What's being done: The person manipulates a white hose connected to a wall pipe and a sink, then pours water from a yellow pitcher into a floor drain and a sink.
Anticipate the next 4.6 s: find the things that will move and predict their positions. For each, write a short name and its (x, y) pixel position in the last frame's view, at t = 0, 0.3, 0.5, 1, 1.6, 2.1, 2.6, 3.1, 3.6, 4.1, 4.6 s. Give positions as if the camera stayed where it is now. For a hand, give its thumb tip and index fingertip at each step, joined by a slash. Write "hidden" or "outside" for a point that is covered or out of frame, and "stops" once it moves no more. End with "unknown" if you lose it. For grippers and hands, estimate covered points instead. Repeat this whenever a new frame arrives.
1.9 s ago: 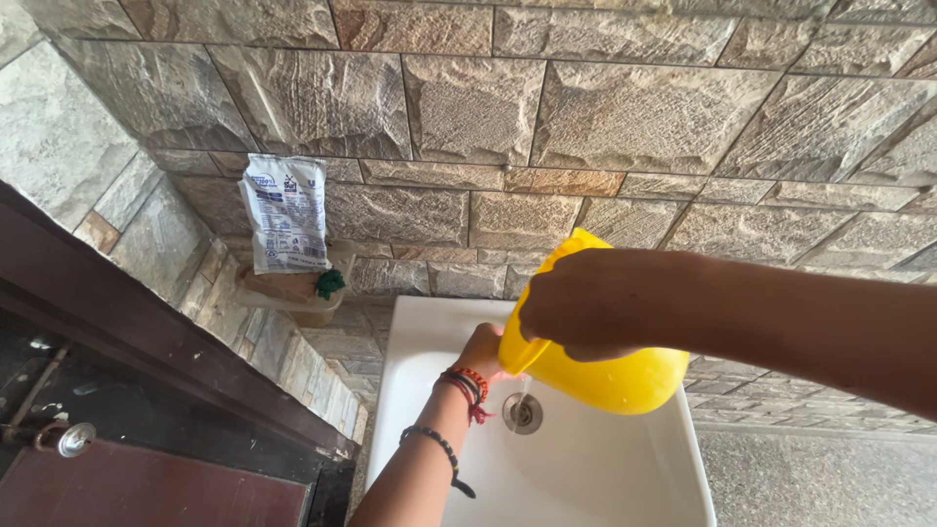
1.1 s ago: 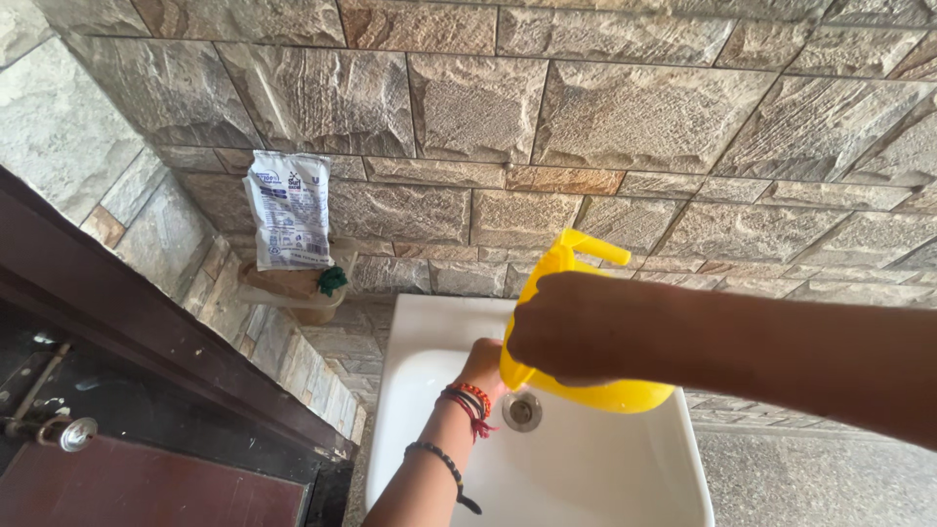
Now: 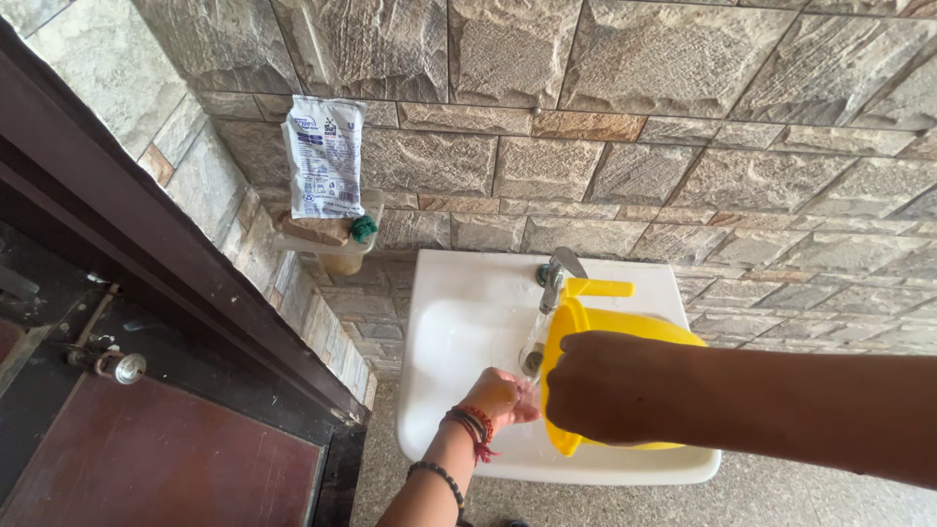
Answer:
yellow plastic pitcher: (618, 359) (707, 343) (741, 321) (679, 316) (703, 328) (691, 331) (584, 363) (488, 362) (494, 364) (511, 368) (538, 376)
left hand: (525, 390)/(532, 388) (513, 387)/(524, 392) (518, 378)/(526, 378) (579, 299)/(548, 277) (578, 276)/(560, 281) (573, 284)/(547, 294) (473, 308)/(464, 314) (432, 342)/(435, 344) (440, 373)/(443, 377) (470, 408)/(474, 395) (494, 443)/(499, 425)
right hand: (587, 418)/(606, 416) (627, 412)/(634, 410) (652, 388)/(642, 376) (644, 333)/(652, 333) (655, 360)/(663, 362) (654, 356)/(660, 356) (577, 366)/(562, 347) (499, 361)/(502, 345) (502, 379)/(510, 362) (528, 385)/(540, 348) (559, 392)/(546, 372)

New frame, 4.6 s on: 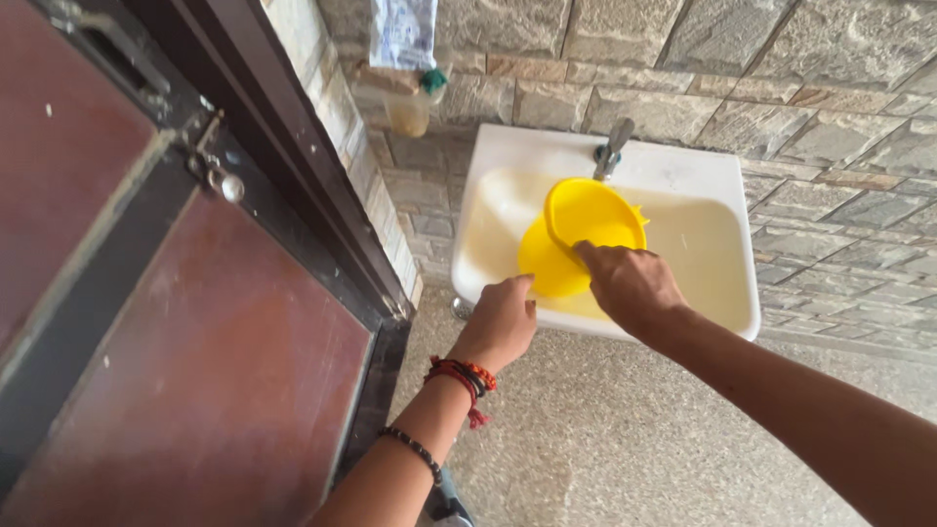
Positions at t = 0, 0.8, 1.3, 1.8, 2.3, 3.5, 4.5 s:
yellow plastic pitcher: (581, 237) (658, 305) (658, 305) (658, 305) (658, 305) hidden hidden
left hand: (531, 299)/(537, 288) (585, 411)/(582, 387) outside/(594, 502) outside outside outside outside
right hand: (596, 269)/(586, 252) (582, 400)/(587, 384) (600, 514)/(602, 493) outside outside outside outside

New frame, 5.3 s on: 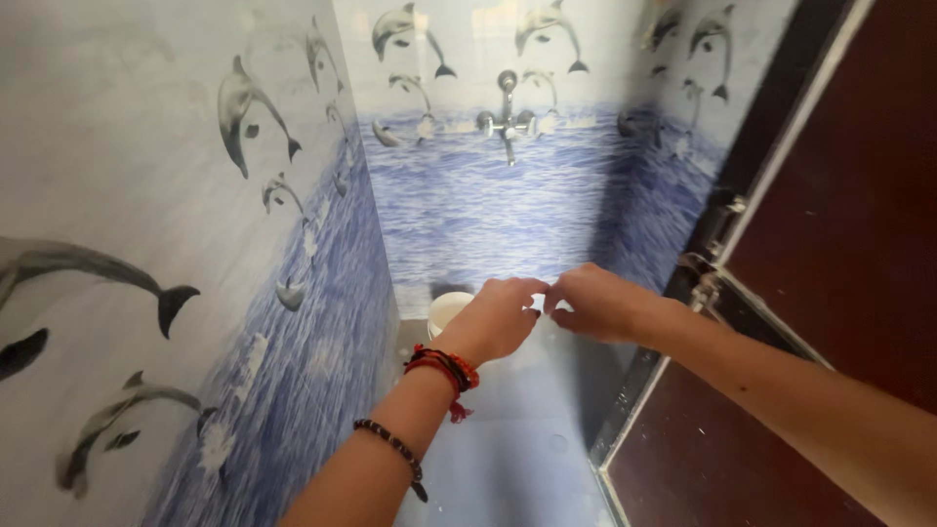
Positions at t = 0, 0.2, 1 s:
left hand: (533, 313)/(548, 300) (519, 310)/(530, 308) (443, 354)/(447, 358)
right hand: (560, 315)/(548, 316) (539, 323)/(531, 325) (465, 375)/(481, 374)

